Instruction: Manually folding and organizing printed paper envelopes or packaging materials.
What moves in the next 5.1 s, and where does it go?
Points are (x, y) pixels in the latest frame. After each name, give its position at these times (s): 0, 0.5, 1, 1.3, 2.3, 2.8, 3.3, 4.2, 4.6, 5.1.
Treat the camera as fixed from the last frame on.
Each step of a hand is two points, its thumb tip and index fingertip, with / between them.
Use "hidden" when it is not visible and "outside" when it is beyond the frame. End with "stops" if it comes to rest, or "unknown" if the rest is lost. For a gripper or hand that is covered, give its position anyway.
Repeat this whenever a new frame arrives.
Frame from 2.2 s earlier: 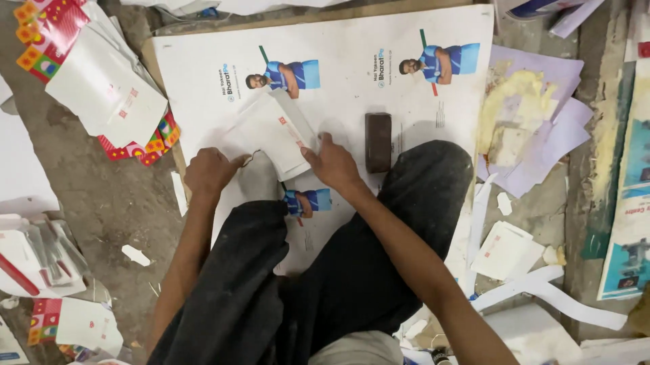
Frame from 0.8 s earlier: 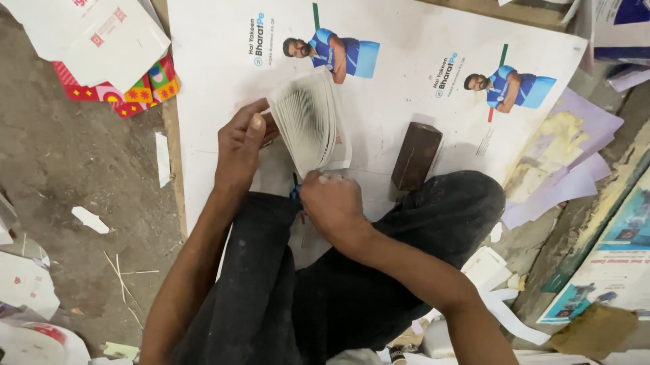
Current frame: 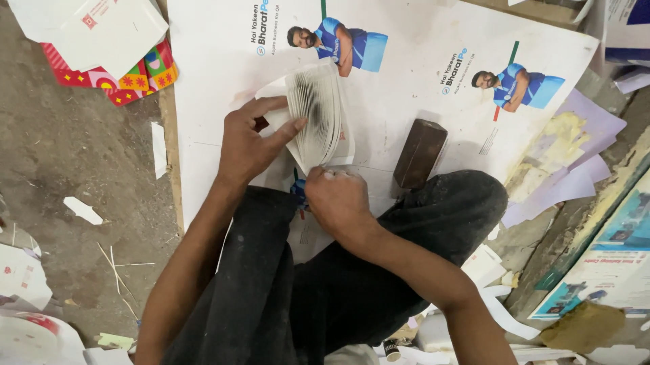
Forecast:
left hand: (297, 120)/(292, 99) (299, 116)/(287, 83) (292, 115)/(296, 94) (308, 114)/(294, 83) (297, 111)/(293, 79) (307, 114)/(294, 86) (289, 117)/(292, 79) (307, 112)/(291, 73) (311, 113)/(290, 74) (304, 112)/(295, 71)

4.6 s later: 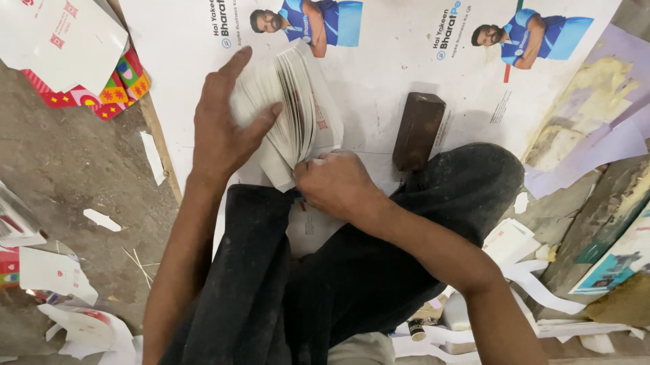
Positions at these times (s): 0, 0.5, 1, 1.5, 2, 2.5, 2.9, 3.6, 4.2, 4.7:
left hand: (279, 109)/(250, 69) (273, 108)/(256, 65) (287, 110)/(264, 87) (282, 105)/(261, 85) (277, 107)/(253, 83) stops
right hand: (310, 184)/(314, 179) (299, 176)/(318, 177) (303, 178)/(315, 176) (301, 180)/(314, 179) (297, 180)/(311, 180) (298, 187)/(311, 180) (300, 188)/(309, 180) (306, 189)/(314, 178) (310, 188)/(316, 177) (308, 197)/(315, 179)

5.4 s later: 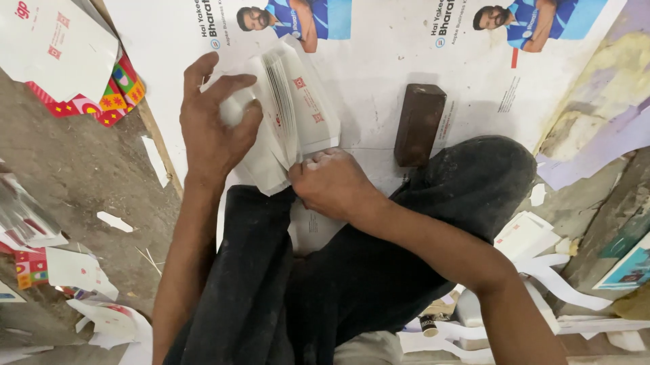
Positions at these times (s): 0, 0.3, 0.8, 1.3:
left hand: (262, 104)/(247, 76) (277, 105)/(248, 81) (281, 105)/(250, 84) (261, 103)/(250, 63)
right hand: (305, 193)/(310, 179) (300, 190)/(310, 175) (308, 179)/(313, 172) (309, 179)/(315, 173)

